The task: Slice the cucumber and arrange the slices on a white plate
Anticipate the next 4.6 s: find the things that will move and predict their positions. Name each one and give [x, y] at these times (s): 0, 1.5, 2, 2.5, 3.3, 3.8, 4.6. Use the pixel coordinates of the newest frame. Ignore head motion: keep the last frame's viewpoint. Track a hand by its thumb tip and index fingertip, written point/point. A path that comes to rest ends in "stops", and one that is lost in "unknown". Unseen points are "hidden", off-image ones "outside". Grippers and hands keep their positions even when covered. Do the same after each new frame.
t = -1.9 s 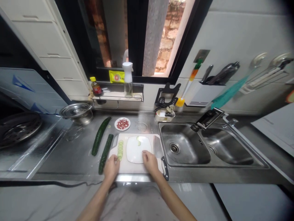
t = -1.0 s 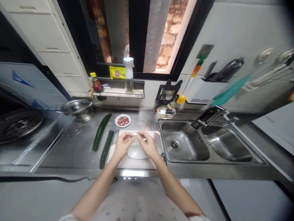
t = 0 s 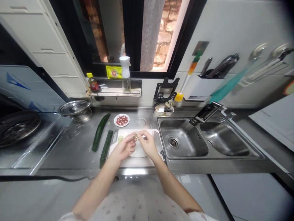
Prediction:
left hand: [135, 135]/[136, 133] [135, 137]/[131, 127] [135, 137]/[133, 129] [135, 135]/[135, 133] [134, 135]/[135, 136] [134, 136]/[135, 136] [136, 139]/[138, 137]
right hand: [139, 134]/[137, 137] [138, 135]/[137, 139] [138, 135]/[138, 138] [141, 133]/[142, 135] [141, 134]/[141, 134] [141, 134]/[141, 133] [141, 134]/[143, 133]

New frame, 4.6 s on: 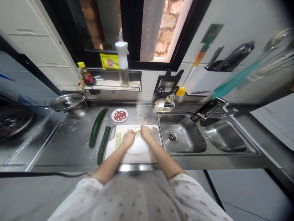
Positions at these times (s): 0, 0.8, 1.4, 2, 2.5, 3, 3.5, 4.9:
left hand: [135, 135]/[137, 133] [135, 135]/[136, 134] [135, 135]/[136, 134] [133, 138]/[135, 136] [134, 138]/[136, 135] [133, 137]/[137, 134] [129, 138]/[132, 135] [117, 148]/[115, 148]
right hand: [140, 130]/[142, 129] [143, 131]/[143, 130] [143, 131]/[143, 130] [143, 133]/[142, 133] [140, 135]/[140, 135] [140, 135]/[137, 134] [141, 135]/[139, 132] [144, 146]/[142, 145]

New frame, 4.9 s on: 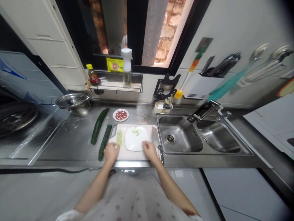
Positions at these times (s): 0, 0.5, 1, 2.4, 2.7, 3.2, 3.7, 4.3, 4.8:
thin cucumber slice: [119, 143] [119, 143] [119, 143] [138, 137] [135, 134] [137, 134] [140, 135] stops
left hand: [118, 145]/[116, 145] [116, 144]/[116, 146] [118, 143]/[119, 145] [137, 134]/[138, 135] [136, 134]/[135, 131] [140, 135]/[138, 131] [140, 138]/[142, 133] [141, 137]/[143, 134] [142, 138]/[142, 137]
right hand: [144, 143]/[141, 142] [144, 143]/[141, 143] [143, 143]/[140, 142] [138, 136]/[136, 137] [140, 137]/[139, 137] [143, 138]/[142, 140] [145, 140]/[145, 142] [145, 140]/[145, 140] [144, 142]/[145, 143]

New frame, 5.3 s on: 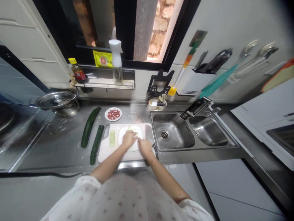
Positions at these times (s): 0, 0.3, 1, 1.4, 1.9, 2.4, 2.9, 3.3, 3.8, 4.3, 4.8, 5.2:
left hand: [137, 136]/[137, 134] [136, 136]/[137, 136] [137, 135]/[137, 133] [136, 135]/[136, 133] [137, 135]/[136, 133] [137, 135]/[136, 133] [135, 134]/[136, 133] [134, 138]/[135, 138] [124, 147]/[125, 145] [109, 146]/[108, 144] [111, 144]/[109, 144] [111, 142]/[110, 143]
right hand: [139, 141]/[139, 141] [139, 141]/[139, 140] [139, 141]/[139, 140] [139, 141]/[139, 140] [139, 141]/[140, 139] [140, 141]/[140, 141] [140, 141]/[140, 141] [138, 141]/[139, 141] [135, 145]/[135, 145] [134, 147]/[134, 148] stops

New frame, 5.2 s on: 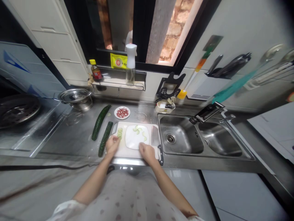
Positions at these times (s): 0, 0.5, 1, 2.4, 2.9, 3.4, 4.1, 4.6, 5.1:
thin cucumber slice: [119, 138] [125, 134] [131, 134] [131, 128] [131, 129] [136, 129] [143, 134] stops
left hand: [119, 138]/[118, 139] [125, 133]/[122, 134] [132, 134]/[129, 133] [134, 131]/[131, 122] [133, 131]/[130, 121] [135, 131]/[133, 128] [140, 137]/[140, 135] stops
right hand: [141, 146]/[140, 147] [140, 140]/[139, 138] [135, 133]/[133, 133] [135, 131]/[135, 132] [136, 132]/[136, 134] [139, 130]/[139, 132] [147, 133]/[146, 135] stops

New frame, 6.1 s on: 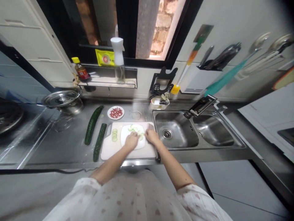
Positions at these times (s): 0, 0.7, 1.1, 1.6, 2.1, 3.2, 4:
left hand: [137, 138]/[140, 137] [137, 138]/[140, 137] [137, 138]/[140, 137] [138, 138]/[140, 137] [137, 138]/[141, 136] [135, 141]/[139, 138] [113, 139]/[111, 138]
right hand: [146, 133]/[147, 134] [146, 133]/[146, 134] [145, 133]/[146, 134] [145, 133]/[146, 134] [147, 132]/[147, 132] [146, 136]/[145, 135] [143, 140]/[141, 140]

